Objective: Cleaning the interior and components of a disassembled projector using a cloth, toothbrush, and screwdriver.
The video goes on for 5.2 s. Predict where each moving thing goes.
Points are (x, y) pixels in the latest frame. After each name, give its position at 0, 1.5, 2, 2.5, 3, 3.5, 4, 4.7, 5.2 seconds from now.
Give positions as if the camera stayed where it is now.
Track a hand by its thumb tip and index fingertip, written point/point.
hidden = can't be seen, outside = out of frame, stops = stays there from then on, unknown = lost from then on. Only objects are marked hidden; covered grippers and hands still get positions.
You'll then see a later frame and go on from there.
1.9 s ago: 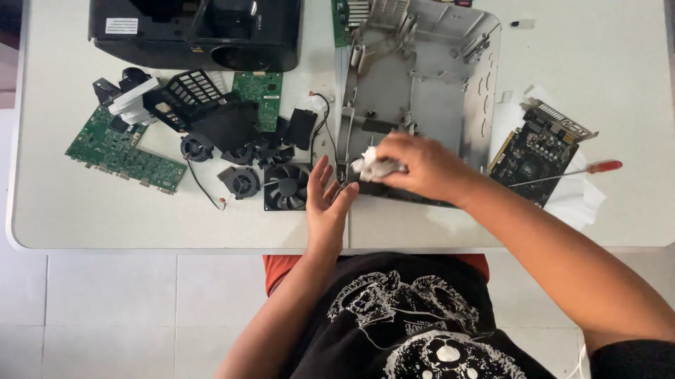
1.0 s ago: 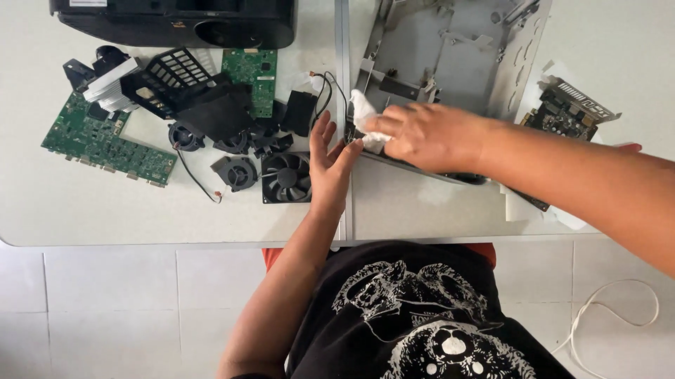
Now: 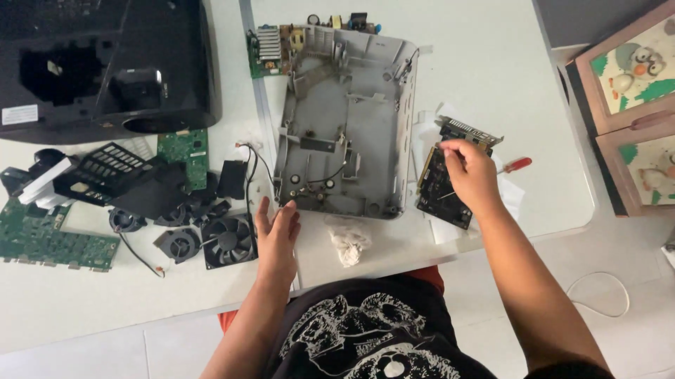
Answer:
gray projector casing: (346, 124) (339, 115) (341, 108) (339, 106) (341, 108) (342, 105) (343, 111) (346, 135) (347, 131)
mint green toothbrush: hidden (435, 144) (298, 194) (271, 204) (256, 203) (283, 160) (381, 209) (379, 213) (378, 216)
left hand: (293, 204)/(264, 199) (288, 202)/(269, 188) (294, 189)/(272, 182) (291, 188)/(268, 183) (290, 189)/(267, 183) (289, 194)/(272, 181) (290, 202)/(274, 184) (313, 230)/(292, 206) (294, 225)/(273, 205)
right hand: (442, 152)/(439, 145) (462, 149)/(464, 151) (376, 191)/(370, 181) (355, 200)/(348, 194) (364, 197)/(358, 195) (396, 213)/(383, 204) (413, 245)/(406, 231) (409, 227)/(397, 222) (503, 168)/(513, 161)

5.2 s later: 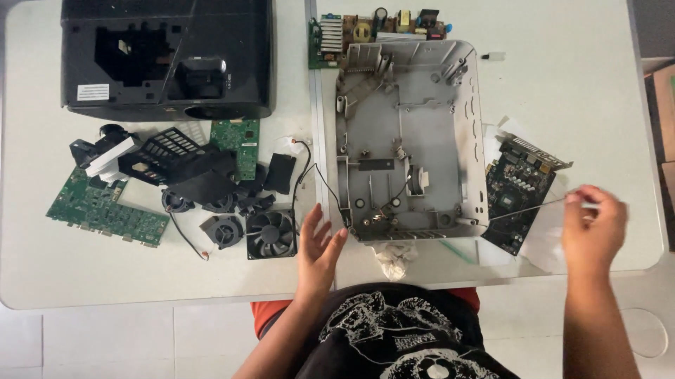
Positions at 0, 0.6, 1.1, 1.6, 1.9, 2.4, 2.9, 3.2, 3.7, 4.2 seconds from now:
red-handled screwdriver: (564, 199) (565, 188) (530, 195) (455, 212) (444, 208) (444, 217) (446, 220) (437, 216) (430, 226) (429, 226)
left hand: (342, 233)/(320, 207) (370, 250)/(353, 222) (372, 246)/(362, 222) (365, 226)/(363, 210) (387, 216)/(390, 198) (426, 224)/(434, 210) (426, 223)/(431, 212) (421, 222)/(424, 212) (413, 229)/(413, 213) (371, 244)/(360, 210)
right hand: (567, 197)/(580, 191) (580, 166)/(606, 169) unknown

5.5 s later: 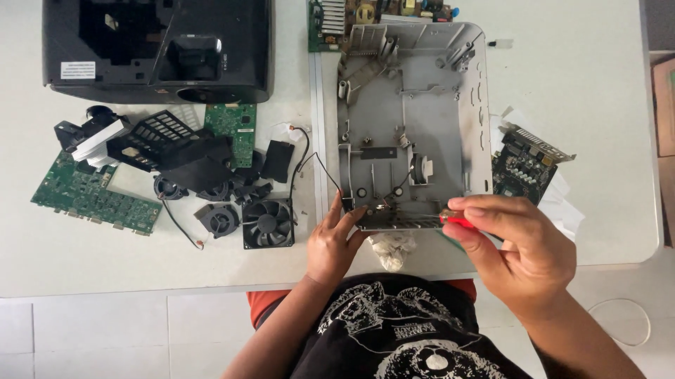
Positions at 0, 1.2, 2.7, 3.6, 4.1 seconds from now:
red-handled screwdriver: (443, 217) (437, 222) (457, 214) (444, 221) (421, 221)
left hand: (369, 230)/(362, 209) (368, 228)/(362, 210) (374, 226)/(368, 209) (374, 226)/(368, 208) (383, 234)/(365, 206)
right hand: (447, 229)/(474, 218) (447, 237)/(450, 217) (495, 217)/(466, 209) (469, 241)/(448, 215) (441, 233)/(456, 205)

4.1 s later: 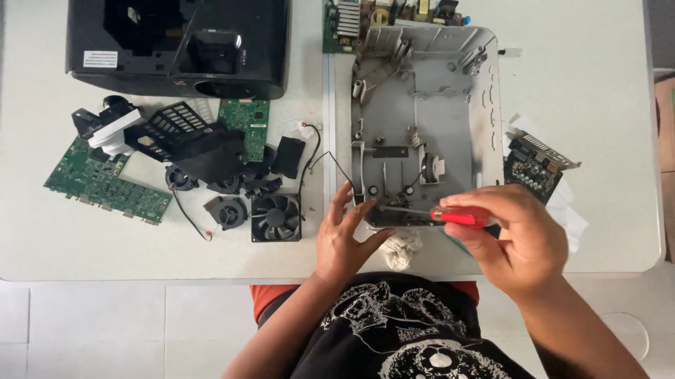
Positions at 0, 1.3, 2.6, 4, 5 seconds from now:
red-handled screwdriver: (435, 214) (424, 211) (403, 215) (396, 232) (389, 238)
left hand: (391, 231)/(374, 202) (372, 212)/(382, 200) (370, 215)/(380, 207) (365, 215)/(369, 214) (366, 221)/(366, 220)
right hand: (453, 225)/(469, 199) (417, 220)/(445, 200) (404, 226)/(397, 193) (400, 230)/(372, 244) (391, 243)/(362, 251)

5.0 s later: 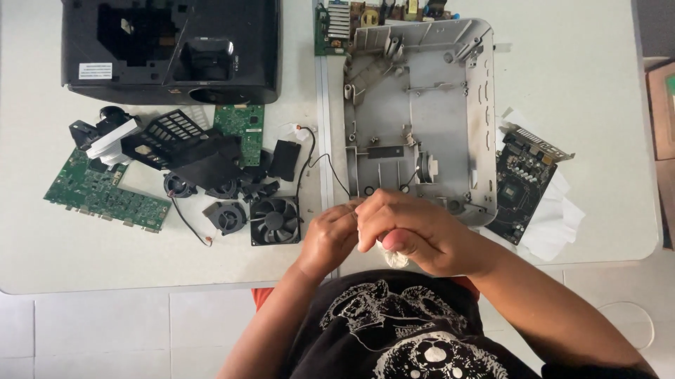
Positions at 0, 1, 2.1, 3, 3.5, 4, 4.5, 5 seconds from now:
gray projector casing: (419, 124) (420, 125) (420, 126) (420, 131) (410, 131) (394, 130) (401, 120) (401, 120)
red-handled screwdriver: (383, 236) (408, 217) (507, 195) (549, 198) (510, 152) (487, 96) (536, 77) (585, 186)
thin black wire: (333, 173) (333, 173) (333, 173) (340, 176) (355, 197) (379, 214) (377, 213) (381, 195)
left hand: (364, 221)/(364, 220) (378, 226)/(374, 208) (381, 226)/(376, 205) (331, 183)/(340, 178) (352, 178)/(347, 171) (377, 204)/(366, 201) (372, 221)/(371, 221) (451, 172)/(457, 164)
right hand: (384, 240)/(358, 250) (405, 230)/(401, 207) (532, 203)/(535, 180) (527, 193)/(523, 183) (496, 159)/(501, 143) (479, 100)/(480, 102) (527, 81)/(518, 66) (611, 184)/(612, 181)

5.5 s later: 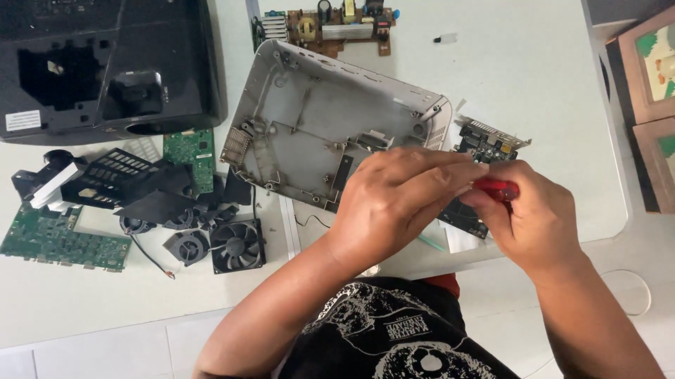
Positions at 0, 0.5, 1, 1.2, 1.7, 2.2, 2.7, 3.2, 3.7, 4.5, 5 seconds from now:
red-handled screwdriver: (480, 186) (491, 189) (487, 192) (485, 191) (483, 191) (471, 189) (466, 192) (463, 191) (467, 190) (474, 191) (477, 194)
left hand: (461, 181)/(477, 168) (479, 195)/(485, 173) (473, 201)/(482, 180) (474, 199)/(479, 178) (479, 195)/(489, 174) (476, 193)/(485, 168) (474, 193)/(466, 175) (472, 196)/(482, 172) (479, 196)/(466, 176) (477, 197)/(479, 176) (482, 194)/(483, 174)
right hand: (472, 192)/(488, 179) (478, 190)/(487, 179) (481, 190)/(486, 188) (479, 189)/(484, 182) (479, 191)/(485, 171) (471, 184)/(479, 176) (471, 185)/(459, 177) (476, 193)/(466, 186) (472, 191)/(463, 179) (460, 193)/(465, 192) (441, 196)/(446, 188)

